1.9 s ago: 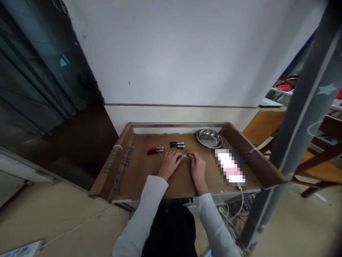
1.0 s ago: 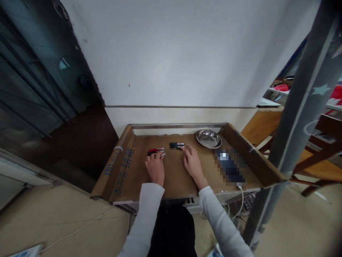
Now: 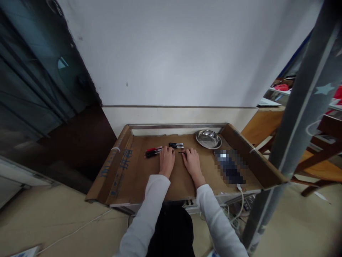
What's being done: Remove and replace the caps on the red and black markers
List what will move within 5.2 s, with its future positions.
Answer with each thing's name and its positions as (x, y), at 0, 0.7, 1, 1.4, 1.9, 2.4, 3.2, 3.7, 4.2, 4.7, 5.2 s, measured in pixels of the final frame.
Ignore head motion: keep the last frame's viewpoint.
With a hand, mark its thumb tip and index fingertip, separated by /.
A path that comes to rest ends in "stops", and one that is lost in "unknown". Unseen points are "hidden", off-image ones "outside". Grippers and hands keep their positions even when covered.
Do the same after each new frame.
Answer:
black marker: (177, 147) (177, 149) (178, 149) (178, 148) (177, 154) (160, 156) (152, 156) stops
left hand: (174, 152)/(174, 151) (176, 151)/(179, 151) (178, 152)/(180, 152) (176, 152)/(180, 146) (182, 156)/(181, 154) (168, 155)/(168, 153) (175, 150)/(175, 147) (177, 151)/(177, 151) (178, 150)/(180, 149) (178, 150)/(181, 148) (179, 152)/(181, 143)

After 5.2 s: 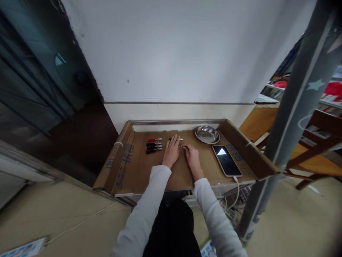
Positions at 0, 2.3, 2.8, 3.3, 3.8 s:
black marker: (176, 139) (154, 153) (154, 153) (170, 157) (177, 147)
right hand: (185, 148)/(181, 146) (186, 154)/(183, 150) (166, 154)/(163, 151) (177, 157)/(175, 156) (181, 149)/(179, 148)

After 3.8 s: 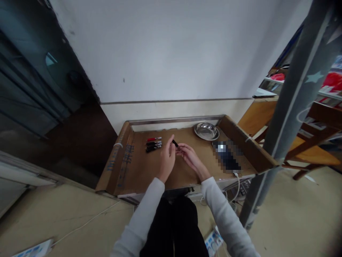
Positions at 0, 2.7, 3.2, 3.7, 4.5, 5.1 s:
black marker: (153, 149) (153, 151) (155, 150) (171, 147) (178, 148) (176, 149)
right hand: (181, 147)/(179, 146) (162, 150)/(158, 148) (160, 150)/(158, 148) (177, 146)/(175, 145) (185, 148)/(181, 147) (184, 148)/(183, 146)

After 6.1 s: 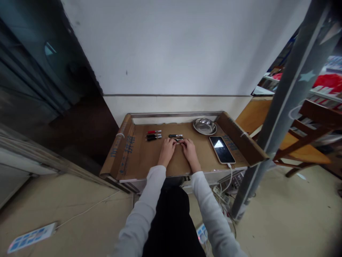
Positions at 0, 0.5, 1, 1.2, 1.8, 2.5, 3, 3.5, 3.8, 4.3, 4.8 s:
black marker: (154, 139) (154, 139) (154, 139) (154, 139) (153, 144) (175, 141) (167, 150) (178, 141) (179, 140) (178, 141) (176, 141)
left hand: (176, 144)/(177, 144) (175, 143)/(175, 143) (174, 143)/(176, 142) (166, 143)/(167, 140) (152, 146)/(152, 143) (177, 143)/(175, 136) (165, 147)/(164, 145) (172, 144)/(174, 143) (172, 147)/(175, 144) (175, 144)/(177, 140) (174, 144)/(174, 140)
right hand: (183, 144)/(179, 143) (183, 143)/(179, 142) (184, 143)/(180, 142) (185, 144)/(181, 143) (175, 147)/(174, 146) (177, 141)/(176, 141) (186, 143)/(184, 142) (176, 148)/(173, 148) (181, 149)/(179, 146) (188, 139)/(185, 138) (183, 144)/(184, 142)

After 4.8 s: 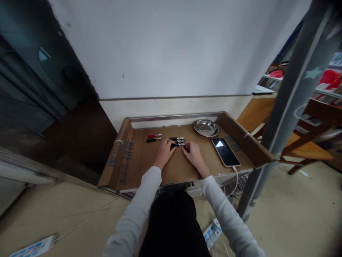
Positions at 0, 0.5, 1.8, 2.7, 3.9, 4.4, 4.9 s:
red marker: (154, 136) (154, 136) (154, 136) (154, 136) (154, 136) (156, 136) (165, 151)
black marker: (154, 140) (154, 140) (178, 141) (179, 146) stops
left hand: (176, 148)/(176, 144) (155, 143)/(156, 139) (176, 142)/(176, 137) (178, 152)/(180, 148) (175, 149)/(175, 149) (155, 142)/(153, 135) (159, 153)/(160, 151)
right hand: (185, 148)/(186, 145) (189, 149)/(185, 146) (183, 141)/(182, 139) (181, 149)/(179, 140) (183, 148)/(180, 147) (195, 156)/(192, 155) (179, 142)/(176, 142)

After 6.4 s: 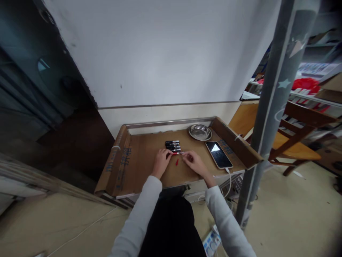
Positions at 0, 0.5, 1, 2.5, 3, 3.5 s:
red marker cap: (177, 162) (173, 154) (176, 155) (176, 155) (176, 155) hidden
left hand: (171, 155)/(173, 154) (169, 158)/(171, 155) (172, 157)/(172, 157) (158, 152)/(155, 146) (172, 157)/(174, 156) (171, 157)/(172, 154)
right hand: (185, 158)/(183, 155) (174, 157)/(172, 154) (179, 157)/(176, 155) (190, 151)/(190, 148) (181, 155)/(179, 154) (181, 155)/(180, 154)

